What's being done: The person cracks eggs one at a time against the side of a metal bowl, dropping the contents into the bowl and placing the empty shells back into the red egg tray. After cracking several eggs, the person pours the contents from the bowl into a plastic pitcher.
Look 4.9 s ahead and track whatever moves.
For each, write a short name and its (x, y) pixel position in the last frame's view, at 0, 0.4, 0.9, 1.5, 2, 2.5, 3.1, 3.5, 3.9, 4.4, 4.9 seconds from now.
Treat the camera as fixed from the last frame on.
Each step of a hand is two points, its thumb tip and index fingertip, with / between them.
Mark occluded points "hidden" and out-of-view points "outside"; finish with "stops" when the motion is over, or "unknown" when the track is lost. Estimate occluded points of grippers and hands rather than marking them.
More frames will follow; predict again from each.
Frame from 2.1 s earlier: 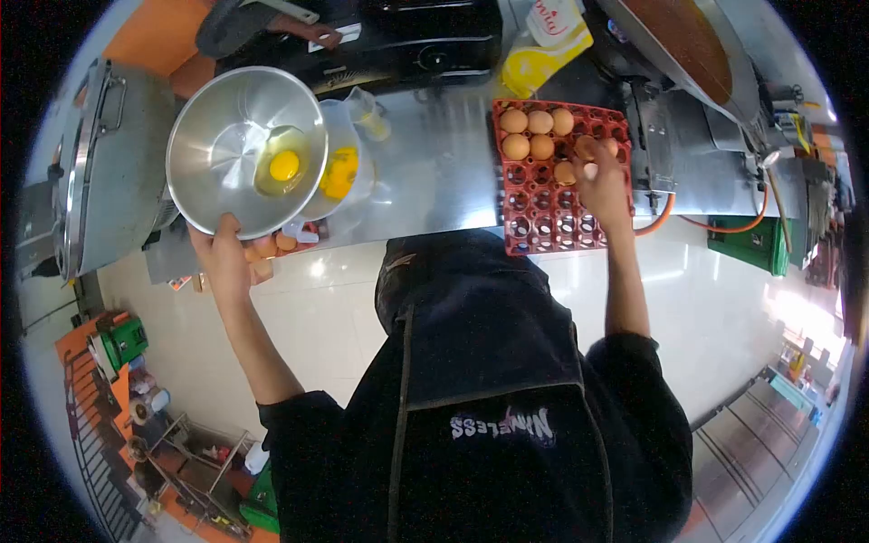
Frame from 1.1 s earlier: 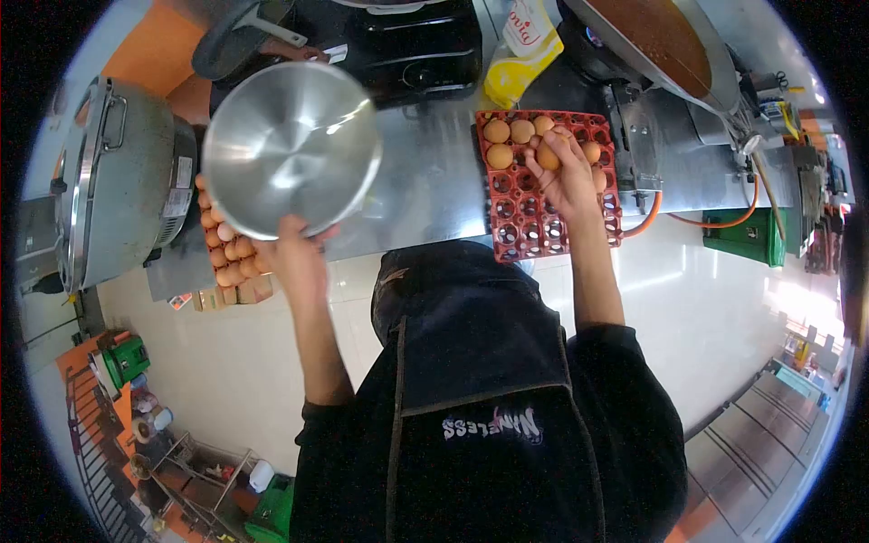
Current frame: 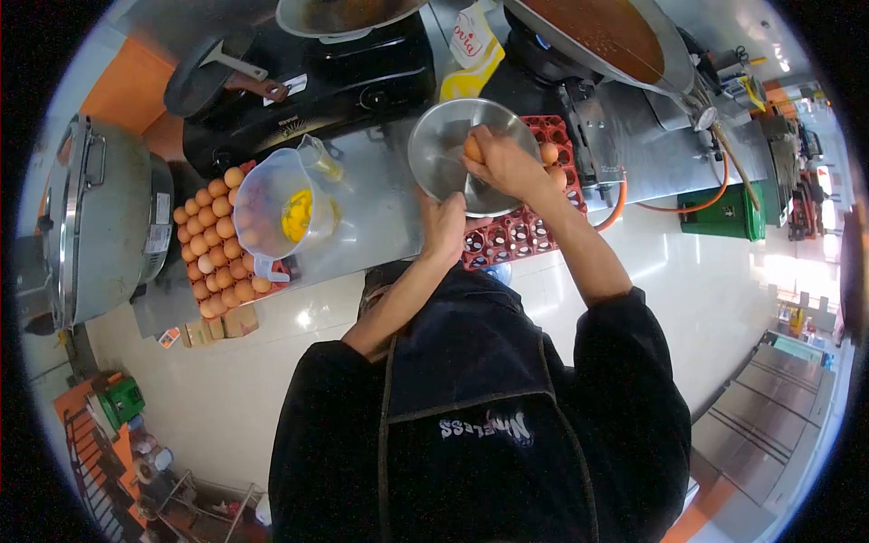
stainless steel bowl: (474, 157) (474, 159) (471, 161) (450, 159) (332, 163) (219, 220) (234, 205) (345, 149) (461, 146) (479, 157) (472, 156)
brown egg: (475, 147) (467, 148) (459, 144) (471, 140) (510, 160) (489, 164) stops
brown egg: (497, 134) (497, 134) (497, 134) (497, 134) (497, 134) (497, 127) (524, 149) (531, 139) (553, 159) (480, 152) (463, 154)
left hand: (463, 193)/(436, 165) (464, 195)/(433, 166) (460, 196)/(427, 169) (437, 199)/(413, 170) (313, 222)/(312, 198) (216, 274)/(193, 254) (235, 262)/(189, 226) (342, 208)/(327, 186) (456, 187)/(427, 156) (468, 195)/(440, 164) (464, 193)/(433, 168)
right hand: (461, 155)/(473, 134) (455, 152)/(474, 135) (451, 150)/(473, 129) (470, 127)/(489, 109) (509, 156)/(512, 134) (493, 136)/(501, 108) (523, 129)/(518, 124) (515, 138)/(523, 121) (539, 144)/(550, 139) (469, 157)/(477, 136) (449, 158)/(466, 143)

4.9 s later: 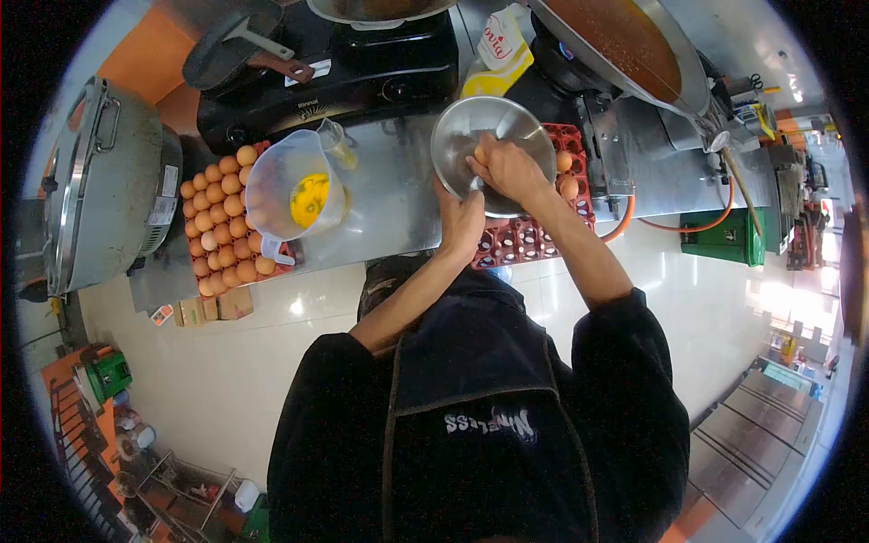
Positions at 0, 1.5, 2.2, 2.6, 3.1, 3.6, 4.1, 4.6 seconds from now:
stainless steel bowl: (493, 156) (490, 158) (481, 159) (461, 158) (457, 158) (464, 158) (471, 161) (462, 157)
brown egg: (483, 153) (503, 120) (501, 130) (560, 154) (554, 164) stops
left hand: (483, 191)/(452, 164) (478, 194)/(445, 165) (470, 194)/(439, 166) (451, 195)/(424, 168) (448, 192)/(416, 168) (456, 195)/(421, 167) (458, 196)/(426, 169) (449, 197)/(418, 169)
right hand: (469, 156)/(487, 143) (485, 122)/(509, 110) (491, 119)/(503, 114) (555, 135)/(560, 135) (487, 153)/(489, 142) (489, 149)/(491, 143) (518, 138)/(524, 138) (542, 112)/(545, 112)

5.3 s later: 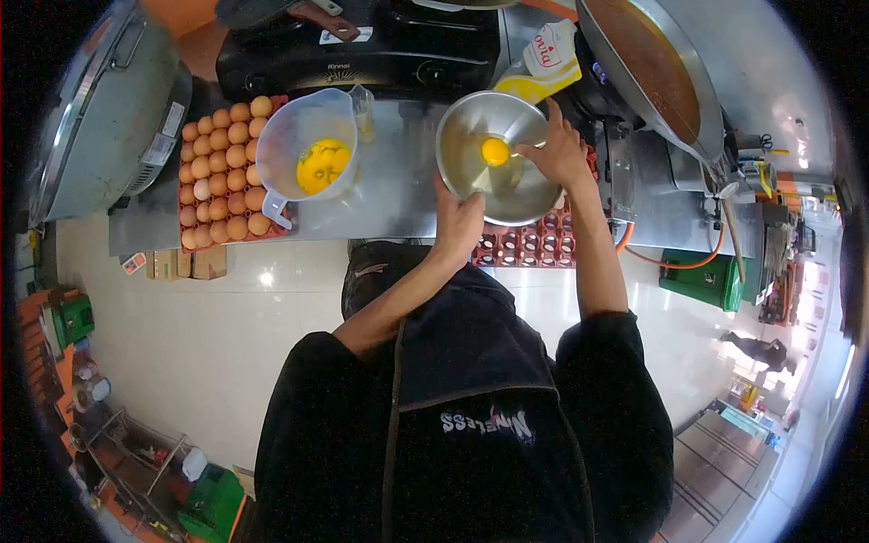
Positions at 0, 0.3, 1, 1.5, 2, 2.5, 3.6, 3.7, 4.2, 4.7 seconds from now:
stainless steel bowl: (501, 159) (504, 161) (470, 164) (397, 150) (249, 130) (260, 119) (467, 118) (498, 136) (523, 156) (499, 157)
brown egg: hidden hidden hidden (519, 145) (517, 144) (548, 144) (591, 152) (590, 134) (586, 144) (579, 151)
left hand: (481, 192)/(451, 158) (485, 195)/(454, 158) (451, 202)/(429, 171) (365, 203)/(360, 176) (228, 190)/(217, 168) (225, 177)/(196, 110) (448, 164)/(428, 127) (471, 178)/(446, 134) (497, 196)/(464, 142) (474, 195)/(438, 148)
right hand: (523, 147)/(554, 95) (524, 151)/(552, 98) (571, 146)/(573, 142) (568, 181)/(572, 153) (513, 149)/(520, 126) (551, 143)/(547, 125) (566, 133)/(580, 140) (557, 128)/(588, 130) (533, 144)/(577, 139) (556, 147)/(577, 150)

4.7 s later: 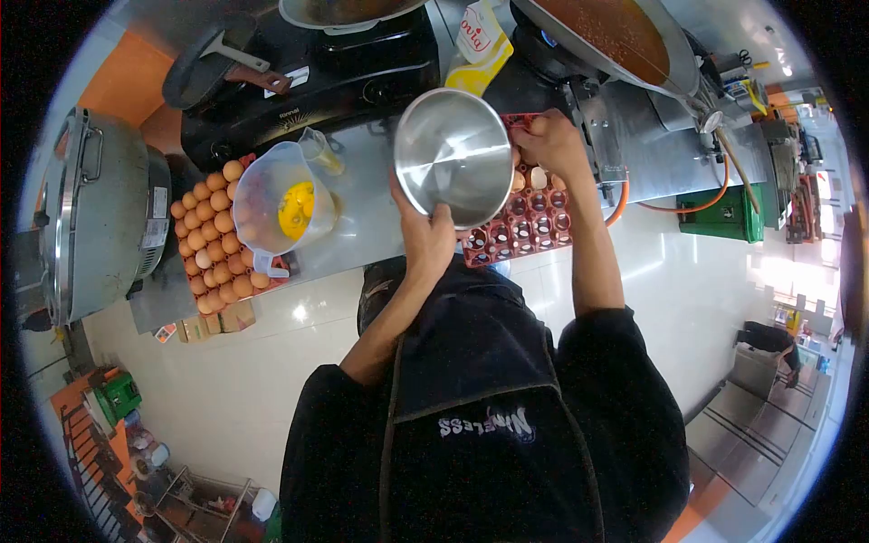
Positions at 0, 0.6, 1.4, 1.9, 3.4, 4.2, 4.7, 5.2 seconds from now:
stainless steel bowl: (454, 159) (411, 163) (419, 165) (435, 166) (481, 170) (454, 165) (387, 158) (230, 197)
brown egg: (539, 126) (574, 163) (588, 179) (587, 169) (465, 159) (498, 127) (564, 128) hidden
left hand: (438, 205)/(393, 168) (400, 208)/(368, 183) (409, 213)/(367, 181) (421, 209)/(395, 183) (464, 208)/(434, 178) (446, 204)/(422, 175) (362, 210)/(353, 183) (214, 254)/(200, 232)
right hand: (514, 129)/(539, 125) (553, 165)/(581, 160) (571, 183)/(583, 175) (571, 153)/(574, 152) (449, 165)/(470, 148) (464, 138)/(484, 126) (552, 118)/(553, 108) (503, 137)/(518, 114)

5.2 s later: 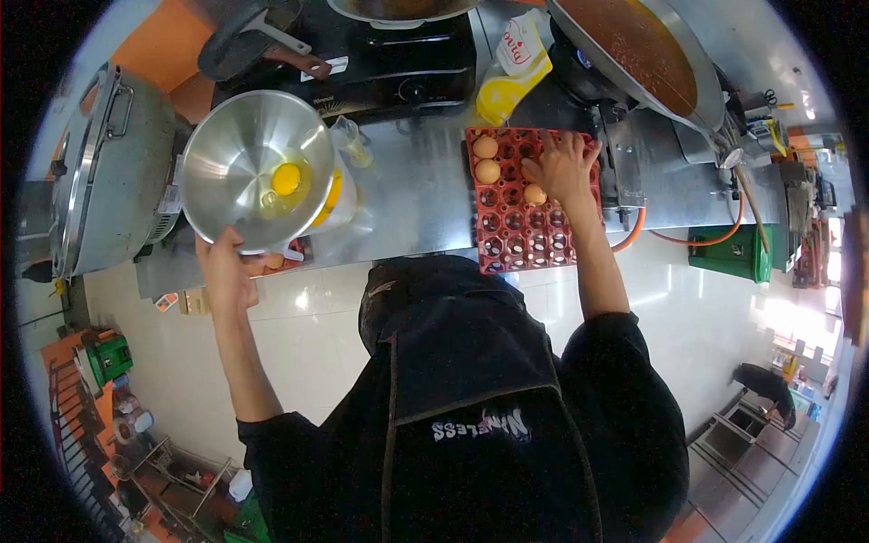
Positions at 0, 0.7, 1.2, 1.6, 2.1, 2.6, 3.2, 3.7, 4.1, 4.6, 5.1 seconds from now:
stainless steel bowl: (258, 172) (261, 172) (408, 137) (486, 146) (490, 156) (501, 167) (505, 169) (503, 174) (503, 172) (503, 169) (478, 163)
brown egg: (487, 171) (533, 151) (552, 158) (586, 171) (573, 150) (507, 151) (509, 146) (509, 145) (516, 136) (542, 98) (524, 135)
left hand: (235, 226)/(222, 203) (242, 234)/(206, 177) (396, 191)/(383, 167) (472, 186)/(457, 156) (479, 193)/(454, 165) (486, 201)/(455, 169) (491, 201)/(464, 171) (490, 205)/(463, 176) (490, 203)/(462, 175) (485, 197)/(458, 172) (468, 203)/(442, 173)
right hand: (532, 150)/(548, 130) (531, 149)/(530, 135) (530, 141)/(534, 140) (567, 150)/(574, 150) (550, 140)/(565, 134) (491, 158)/(509, 143) (493, 152)/(519, 140) (495, 148)/(521, 138) (504, 138)/(530, 128) (524, 98)/(558, 77) (521, 121)/(535, 114)

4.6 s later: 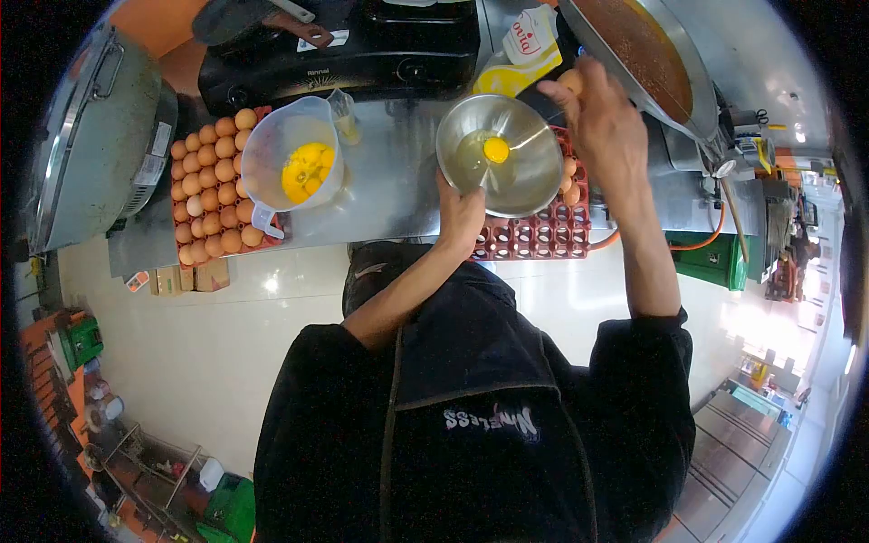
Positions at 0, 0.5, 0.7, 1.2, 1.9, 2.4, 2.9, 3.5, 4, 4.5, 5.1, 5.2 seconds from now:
stainless steel bowl: (500, 156) (476, 147) (460, 143) (443, 141) (446, 139) (459, 146) (473, 157) stops
brown egg: (570, 86) (536, 122) (588, 131) (538, 133) (538, 133) (538, 133) hidden hidden hidden hidden hidden hidden
left hand: (479, 183)/(452, 156) (463, 187)/(438, 155) (444, 179)/(421, 151) (425, 183)/(406, 155) (427, 178)/(422, 155) (438, 187)/(420, 156) (452, 199)/(432, 162) (456, 189)/(431, 157) (455, 195)/(432, 155) (448, 197)/(426, 157) (447, 193)/(426, 158) (454, 188)/(431, 157)
right hand: (542, 85)/(575, 70) (529, 109)/(541, 104) (578, 112)/(579, 111) (524, 222)/(517, 209) (533, 271)/(548, 261) (554, 169)/(553, 150) (517, 148)/(494, 144) (509, 148)/(492, 144) (525, 163)/(514, 156) (556, 193)/(547, 186) (567, 169)/(549, 134) (531, 176)/(501, 151)

